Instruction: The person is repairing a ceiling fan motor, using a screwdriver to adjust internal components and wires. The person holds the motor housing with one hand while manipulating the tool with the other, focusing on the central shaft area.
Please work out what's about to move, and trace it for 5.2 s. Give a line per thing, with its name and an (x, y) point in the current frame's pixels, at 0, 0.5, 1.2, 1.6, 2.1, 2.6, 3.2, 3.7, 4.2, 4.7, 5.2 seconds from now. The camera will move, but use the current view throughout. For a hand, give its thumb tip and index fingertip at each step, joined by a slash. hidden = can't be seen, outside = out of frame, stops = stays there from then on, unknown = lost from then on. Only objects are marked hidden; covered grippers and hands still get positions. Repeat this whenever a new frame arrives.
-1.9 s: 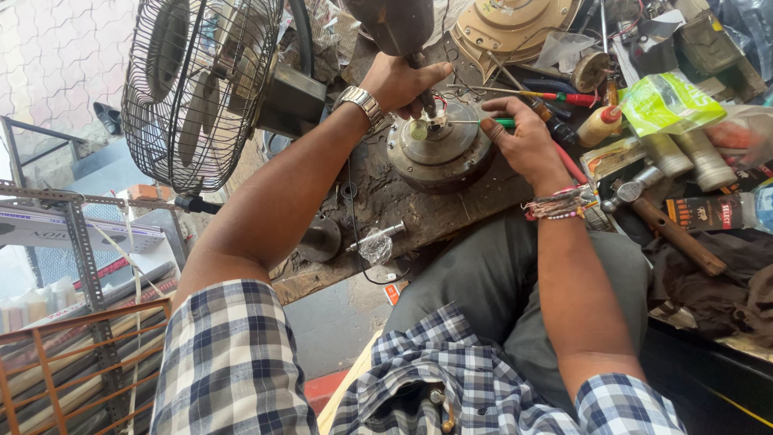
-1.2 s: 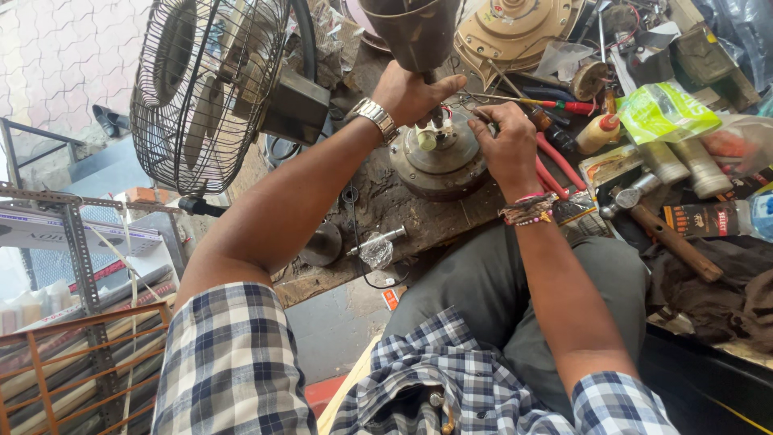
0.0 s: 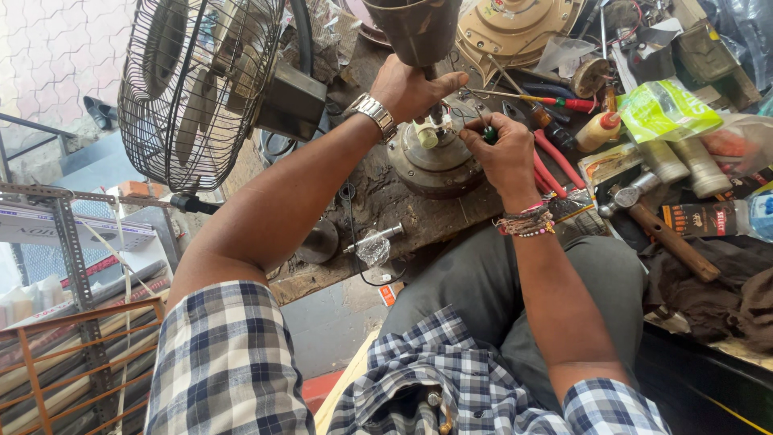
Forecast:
green-handled screwdriver: (484, 130) (482, 132) (468, 135) (474, 130) (469, 132) (466, 134) stops

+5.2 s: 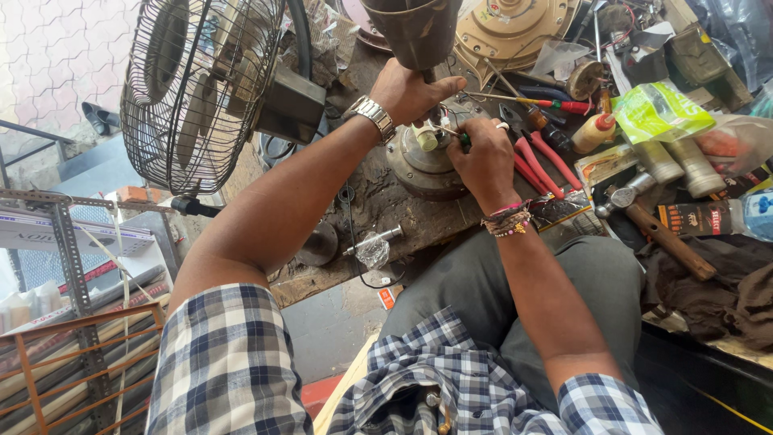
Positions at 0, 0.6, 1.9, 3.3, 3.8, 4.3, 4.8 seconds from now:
green-handled screwdriver: (460, 137) (464, 134) (460, 134) (460, 136) (461, 135) (472, 127) (485, 120)
left hand: (466, 82)/(436, 96) (464, 80)/(435, 97) (463, 80)/(436, 100) (469, 84)/(447, 79) (468, 84)/(446, 87) (466, 85)/(444, 87) (461, 87)/(440, 94)
right hand: (453, 139)/(460, 132) (455, 137)/(461, 131) (451, 134)/(457, 129) (452, 135)/(461, 134) (453, 133)/(462, 134) (466, 136)/(472, 121) (484, 130)/(488, 114)

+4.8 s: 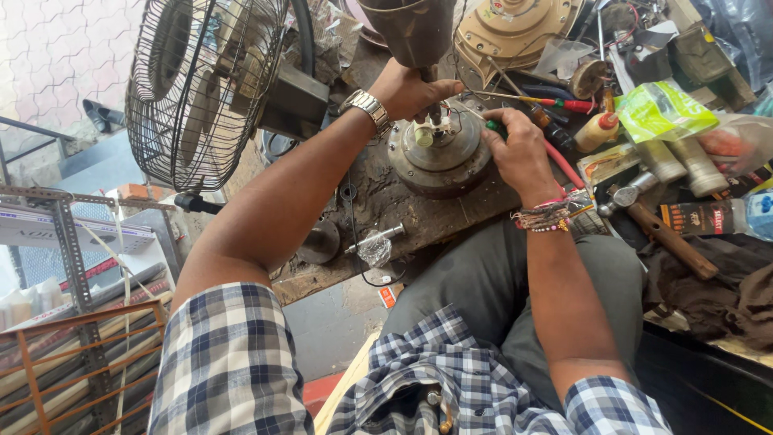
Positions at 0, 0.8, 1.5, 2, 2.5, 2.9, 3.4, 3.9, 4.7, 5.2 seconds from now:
green-handled screwdriver: (484, 121) (494, 128) (483, 130) (477, 129) (476, 129) (489, 133) (489, 135) (464, 143) (463, 140) (456, 144)
right hand: (483, 131)/(488, 115) (489, 137)/(492, 120) (478, 137)/(482, 121) (473, 133)/(482, 119) (476, 135)/(480, 123) (480, 136)/(482, 127) (473, 136)/(479, 126) (451, 140)/(454, 131) stops

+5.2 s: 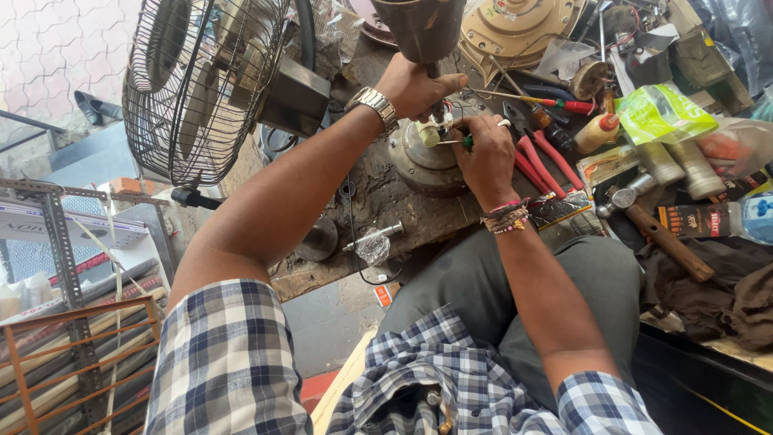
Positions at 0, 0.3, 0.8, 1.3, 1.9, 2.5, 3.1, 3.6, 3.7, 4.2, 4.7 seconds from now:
ceiling fan motor with downrod and canopy: (438, 141) (441, 142) (445, 137) (403, 136) (394, 121) (395, 123) (441, 137) (441, 142) stops
green-handled screwdriver: (461, 141) (470, 140) (520, 125) (489, 137) hidden hidden (480, 128) (468, 135) (467, 134) (465, 128) (465, 124)
left hand: (464, 80)/(444, 92) (463, 81)/(442, 86) (457, 82)/(438, 94) (421, 88)/(399, 100) (415, 80)/(400, 76) (417, 72)/(404, 71) (451, 87)/(438, 94) (458, 87)/(435, 96) (459, 88)/(437, 97) (462, 95)/(436, 102) (462, 86)/(432, 98)
right hand: (453, 132)/(459, 126) (455, 136)/(463, 124) (496, 121)/(498, 112) (474, 141)/(477, 148) (456, 59)/(457, 65) (444, 82)/(454, 72) (464, 137)/(462, 129) (460, 137)/(480, 120) (460, 137)/(478, 119) (454, 135)/(477, 119) (470, 126)/(473, 117)

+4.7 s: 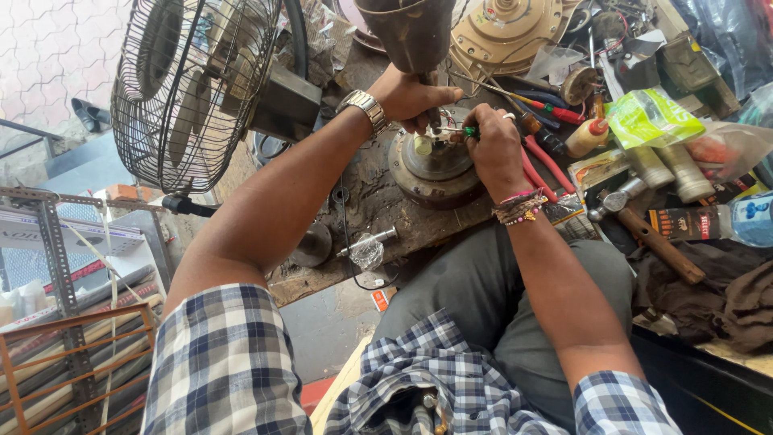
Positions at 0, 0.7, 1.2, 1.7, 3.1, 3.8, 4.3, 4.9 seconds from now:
green-handled screwdriver: (464, 130) (471, 128) (466, 150) (465, 148) (511, 127) (538, 116) (534, 116) (502, 130)
right hand: (468, 132)/(472, 123) (459, 133)/(467, 122) (456, 153)/(455, 136) (460, 152)/(456, 133) (486, 138)/(486, 133) (514, 108)/(510, 121) (511, 111)/(504, 135) (480, 135)/(485, 117)

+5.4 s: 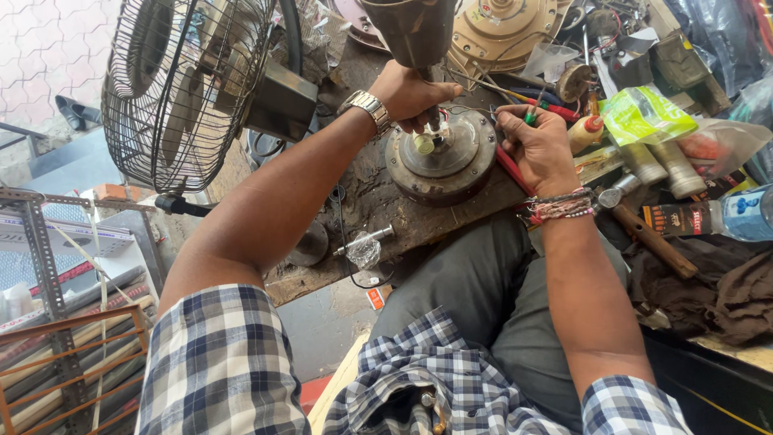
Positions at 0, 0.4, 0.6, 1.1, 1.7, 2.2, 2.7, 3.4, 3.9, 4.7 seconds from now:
green-handled screwdriver: (531, 116) (508, 123) (486, 130) (480, 142) (473, 141) (471, 142) (470, 141) (468, 141) (469, 135) (460, 134)
right hand: (504, 115)/(504, 112) (485, 120)/(490, 111) (467, 134)/(471, 119) (462, 146)/(466, 137) (456, 139)/(461, 133) (453, 141)/(458, 134) (452, 141)/(457, 134) (453, 140)/(455, 133) (452, 132)/(460, 126) (446, 137)/(457, 132)

